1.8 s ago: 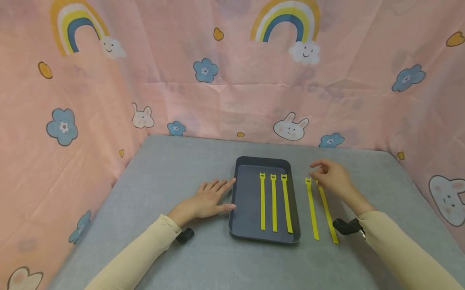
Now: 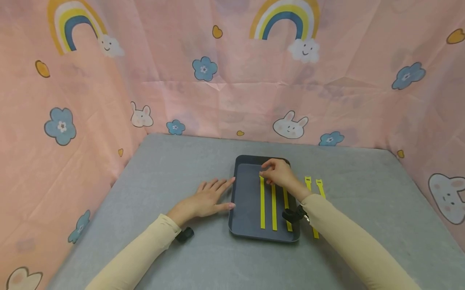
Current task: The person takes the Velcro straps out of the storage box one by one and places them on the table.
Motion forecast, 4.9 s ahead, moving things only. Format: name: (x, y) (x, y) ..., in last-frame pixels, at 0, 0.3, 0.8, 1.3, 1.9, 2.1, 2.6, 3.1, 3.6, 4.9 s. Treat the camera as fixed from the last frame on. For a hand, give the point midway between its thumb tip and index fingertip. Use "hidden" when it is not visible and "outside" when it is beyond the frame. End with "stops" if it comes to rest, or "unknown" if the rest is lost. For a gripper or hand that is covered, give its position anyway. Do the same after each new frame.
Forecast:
yellow Velcro strap: (262, 201) (262, 200) (263, 200) (263, 201) (262, 200) (261, 200) (261, 200) (260, 200) (260, 201) (261, 191)

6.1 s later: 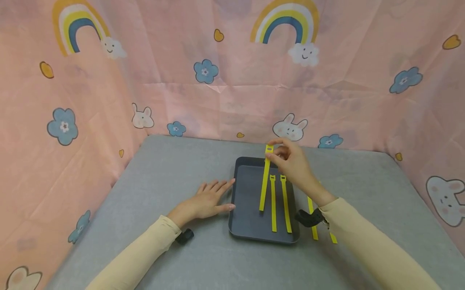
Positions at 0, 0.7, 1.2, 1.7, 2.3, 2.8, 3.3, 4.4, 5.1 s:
yellow Velcro strap: (265, 178) (278, 172) (296, 168) (318, 170) (341, 179) (352, 188) (353, 205) (342, 211) (338, 213)
right hand: (273, 150) (289, 144) (308, 140) (330, 141) (350, 150) (359, 157) (356, 173) (343, 176) (336, 180)

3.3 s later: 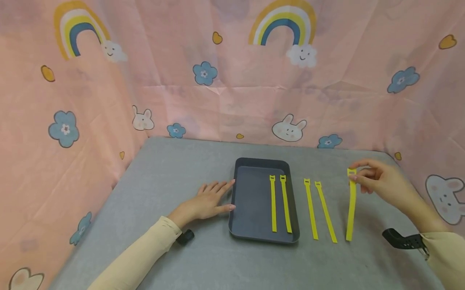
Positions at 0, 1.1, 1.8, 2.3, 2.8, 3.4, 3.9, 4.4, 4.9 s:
yellow Velcro strap: (352, 205) (342, 210) (338, 212) stops
right hand: (355, 172) (342, 176) (336, 180) (335, 182) (333, 184) stops

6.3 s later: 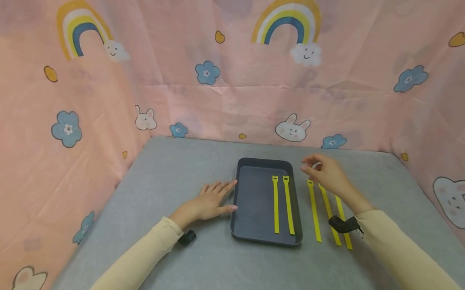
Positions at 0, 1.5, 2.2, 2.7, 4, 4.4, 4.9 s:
yellow Velcro strap: (276, 204) (276, 205) (276, 205) (272, 204) (263, 203) stops
right hand: (307, 166) (275, 181) (273, 185) (269, 186) (269, 179) (272, 179) (273, 177)

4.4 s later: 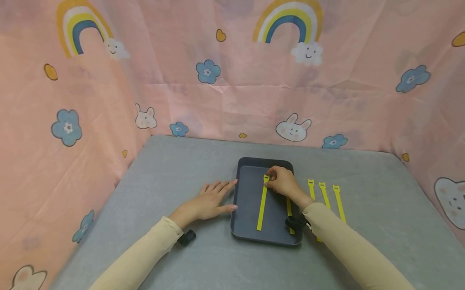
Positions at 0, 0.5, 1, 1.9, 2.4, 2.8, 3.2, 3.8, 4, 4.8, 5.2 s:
yellow Velcro strap: (263, 202) (262, 203) (262, 203) (262, 202) (263, 201) (262, 201) (262, 200) (261, 199) (262, 197) (268, 184) (276, 176)
right hand: (272, 178) (273, 177) (272, 177) (272, 178) (271, 178) (270, 179) (268, 175) (267, 170) (268, 168) (276, 157) (285, 147)

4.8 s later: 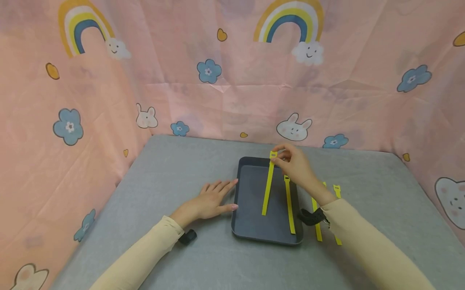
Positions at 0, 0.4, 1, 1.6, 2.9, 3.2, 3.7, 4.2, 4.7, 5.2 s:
yellow Velcro strap: (269, 184) (276, 176) (294, 169) (331, 164) (375, 200) (374, 212) (363, 213) (357, 218) stops
right hand: (277, 156) (286, 147) (306, 138) (343, 134) (382, 167) (378, 176) (370, 180) (359, 184) (351, 186) (350, 187)

